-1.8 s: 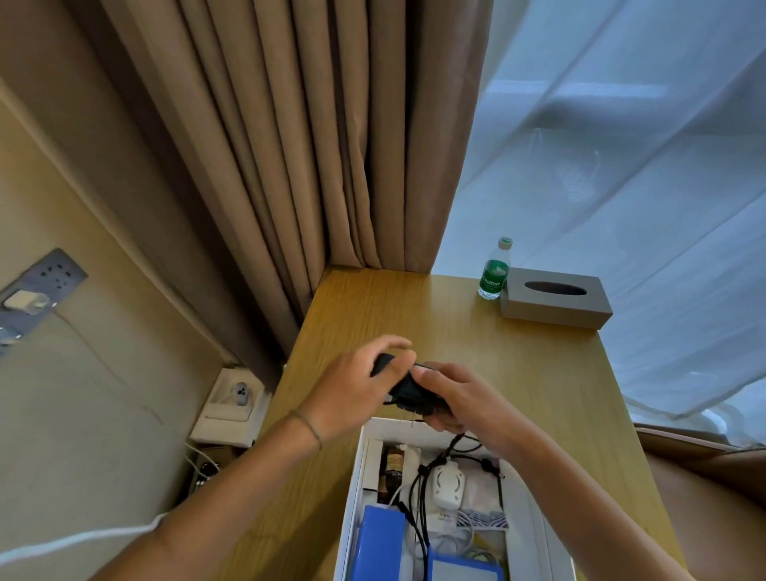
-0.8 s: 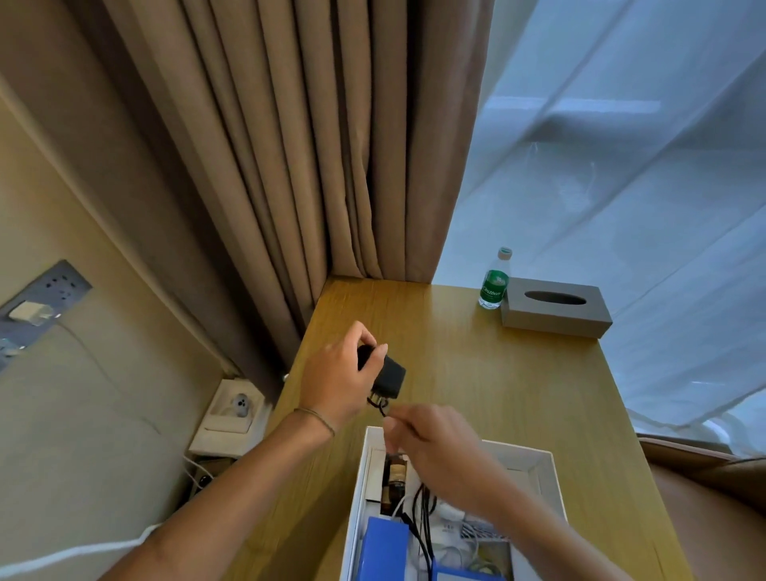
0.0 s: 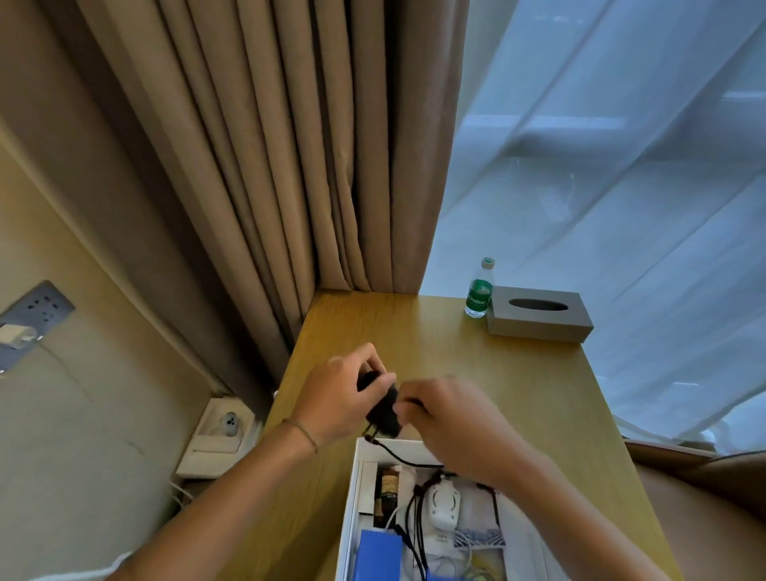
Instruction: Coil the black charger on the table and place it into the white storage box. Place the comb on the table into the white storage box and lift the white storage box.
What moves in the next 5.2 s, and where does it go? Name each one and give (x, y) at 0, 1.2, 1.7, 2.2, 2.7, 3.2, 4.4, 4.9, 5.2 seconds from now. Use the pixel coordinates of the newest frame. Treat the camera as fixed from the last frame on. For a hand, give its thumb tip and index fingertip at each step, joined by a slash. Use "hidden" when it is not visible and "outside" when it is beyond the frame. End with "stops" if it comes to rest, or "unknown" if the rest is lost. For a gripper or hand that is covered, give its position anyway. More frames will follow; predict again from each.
black charger with cable: (382, 405) (399, 361) (406, 460) (422, 418) (431, 432) (475, 502) (480, 541) stops
left hand: (395, 373)/(381, 375) (382, 329)/(376, 349) (412, 416)/(400, 423) (396, 390)/(404, 410) (395, 406)/(404, 426) (352, 469)/(368, 439) (360, 434)/(375, 443) (359, 438)/(373, 451) (358, 436)/(372, 449)
right hand: (397, 399)/(400, 418) (393, 420)/(386, 446) (425, 401)/(430, 423) (420, 450)/(412, 427) (437, 436)/(432, 435) (475, 499)/(482, 507) (467, 420)/(459, 423) (446, 444)/(448, 428) (439, 449)/(438, 428)

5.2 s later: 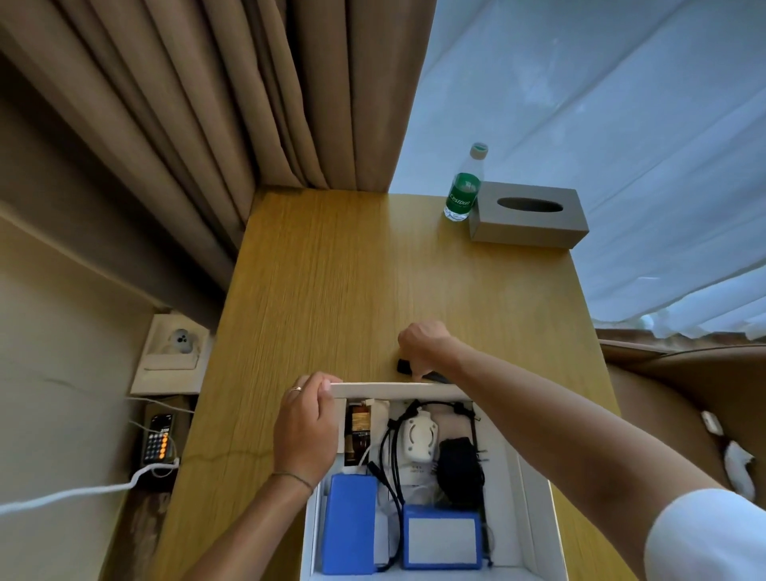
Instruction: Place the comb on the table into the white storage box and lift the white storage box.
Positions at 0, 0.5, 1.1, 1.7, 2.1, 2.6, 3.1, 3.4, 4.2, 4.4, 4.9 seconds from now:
black charger with cable: (460, 471) (460, 471) (460, 471) (460, 471) (460, 471) (460, 471) (461, 469) (474, 460) outside outside hidden
black comb: (426, 374) (431, 365) (421, 349) (394, 458) (385, 471) (388, 480) (390, 470) (402, 452) outside outside hidden
white storage box: (431, 485) (433, 489) (434, 496) (428, 494) (429, 489) (433, 493) (433, 485) (444, 481) outside outside hidden
left hand: (322, 381)/(340, 392) (322, 380)/(339, 392) (320, 382)/(338, 393) (318, 381)/(335, 394) (320, 381)/(336, 391) (324, 457)/(303, 491) (321, 457)/(312, 494) (328, 444)/(318, 478) (454, 514)/(428, 545) outside outside
right hand: (415, 374)/(414, 352) (421, 348)/(422, 350) (422, 301)/(428, 305) (404, 427)/(409, 440) (388, 429)/(402, 450) (519, 445)/(539, 481) (529, 484)/(548, 486) (543, 498)/(571, 506) outside outside unknown

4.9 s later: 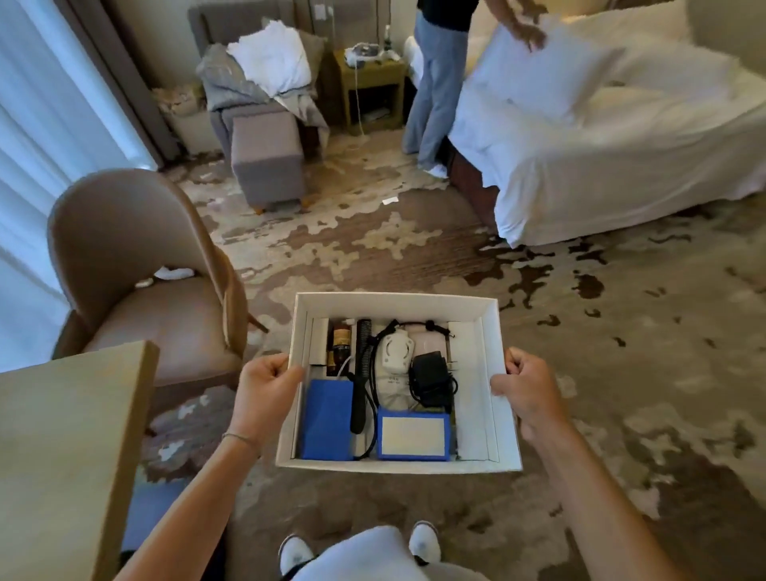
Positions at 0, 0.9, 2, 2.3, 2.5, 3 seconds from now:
black charger with cable: (431, 379) outside outside outside outside outside
black comb: (360, 376) (756, 424) outside outside outside outside
white storage box: (399, 381) outside outside outside outside outside
left hand: (303, 364)/(295, 390) (710, 373)/(701, 384) outside outside outside outside
right hand: (491, 393)/(504, 385) outside outside outside outside outside

